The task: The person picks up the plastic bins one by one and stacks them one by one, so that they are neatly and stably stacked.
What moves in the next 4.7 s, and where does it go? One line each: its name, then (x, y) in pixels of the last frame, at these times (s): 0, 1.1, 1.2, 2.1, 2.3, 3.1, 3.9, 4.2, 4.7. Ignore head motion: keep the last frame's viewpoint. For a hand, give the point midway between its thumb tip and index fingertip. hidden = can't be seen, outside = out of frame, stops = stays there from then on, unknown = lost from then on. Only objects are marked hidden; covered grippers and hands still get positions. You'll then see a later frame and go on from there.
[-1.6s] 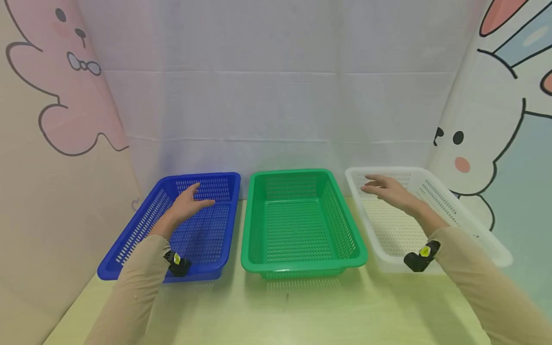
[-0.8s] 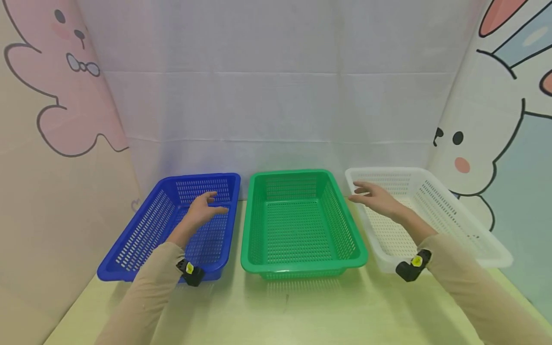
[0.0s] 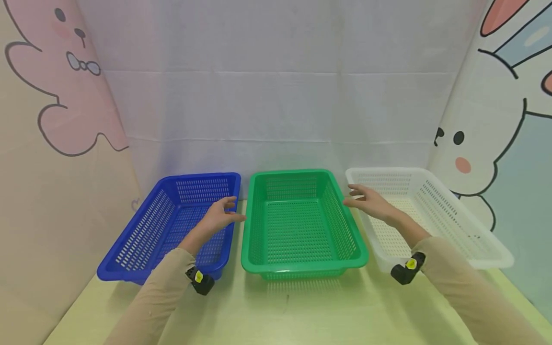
green plastic basket: (298, 225) (298, 225) (298, 225) (299, 225) (299, 225) (296, 220) (290, 202) (283, 197) (265, 194)
left hand: (239, 206) (246, 216) (246, 217) (248, 220) (247, 220) (243, 212) (231, 196) (224, 192) (204, 189)
right hand: (346, 193) (341, 204) (341, 205) (344, 207) (344, 206) (347, 201) (344, 182) (338, 180) (322, 177)

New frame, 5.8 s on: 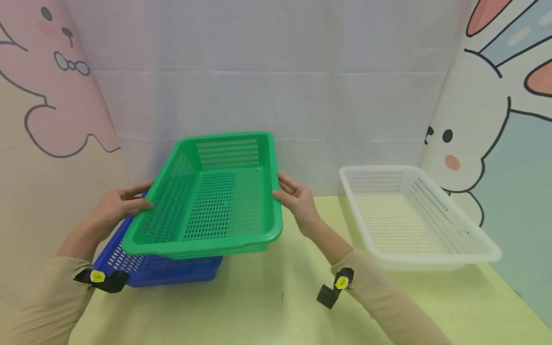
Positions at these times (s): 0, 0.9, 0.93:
green plastic basket: (211, 197) (182, 197) (182, 197)
left hand: (151, 194) (118, 193) (118, 193)
right hand: (275, 183) (248, 192) (248, 192)

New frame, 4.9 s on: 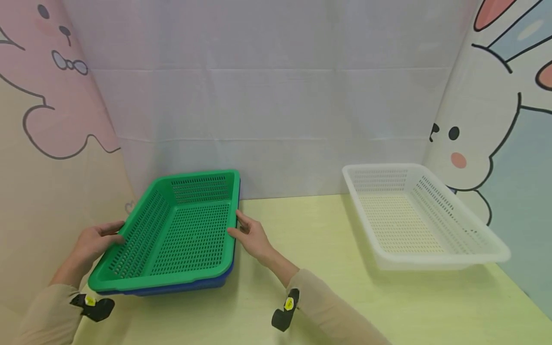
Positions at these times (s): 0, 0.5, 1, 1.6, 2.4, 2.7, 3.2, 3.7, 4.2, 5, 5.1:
green plastic basket: (179, 232) (180, 231) (180, 231) (180, 232) (180, 232) (182, 232) (188, 230) (192, 229) (196, 230) (207, 229) (207, 229)
blue plastic basket: (172, 288) (172, 288) (172, 288) (175, 288) (175, 288) (178, 286) (186, 285) (190, 285) (195, 284) (205, 283) (205, 283)

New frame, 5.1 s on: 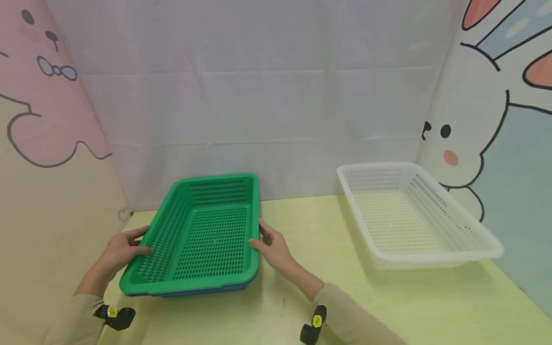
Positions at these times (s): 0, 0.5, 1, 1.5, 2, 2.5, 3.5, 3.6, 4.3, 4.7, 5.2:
green plastic basket: (203, 235) (209, 235) (214, 233) (219, 231) stops
blue plastic basket: (202, 291) (208, 291) (213, 289) (217, 286) (218, 286) (218, 286) (210, 287) stops
left hand: (149, 239) (155, 239) (160, 238) (165, 234) (166, 234) (167, 232) (225, 186) (236, 182) (301, 181) (328, 192) (350, 206)
right hand: (254, 228) (260, 228) (265, 227) (269, 225) (270, 225) (270, 225) (320, 189) (331, 183) (380, 171) (409, 172) (439, 184)

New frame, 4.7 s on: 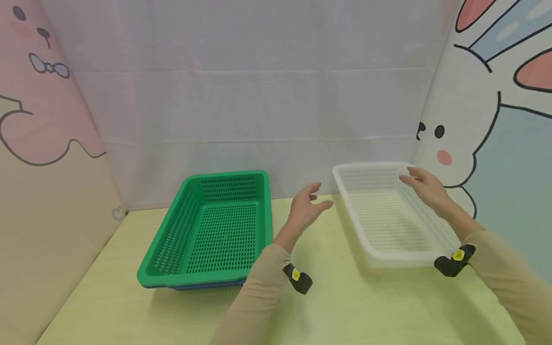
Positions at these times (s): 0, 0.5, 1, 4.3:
white plastic basket: (400, 213) (400, 213) (400, 213) (372, 210)
left hand: (325, 192) (346, 205) (355, 218) (330, 223)
right hand: (404, 171) (433, 183) (447, 195) (421, 205)

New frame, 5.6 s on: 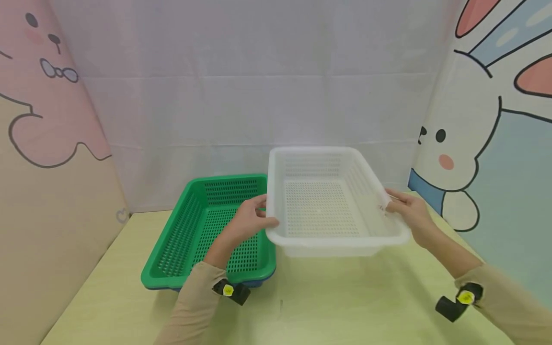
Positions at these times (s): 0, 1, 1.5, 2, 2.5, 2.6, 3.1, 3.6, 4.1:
white plastic basket: (325, 200) (294, 188) (269, 189) (245, 189) (227, 191) (223, 192) (218, 201) (219, 210) (217, 221)
left hand: (275, 208) (235, 199) (206, 202) (180, 203) (157, 208) (154, 208) (152, 217) (156, 221) (157, 231)
right hand: (385, 198) (353, 184) (327, 187) (302, 187) (282, 189) (279, 189) (272, 201) (270, 213) (267, 220)

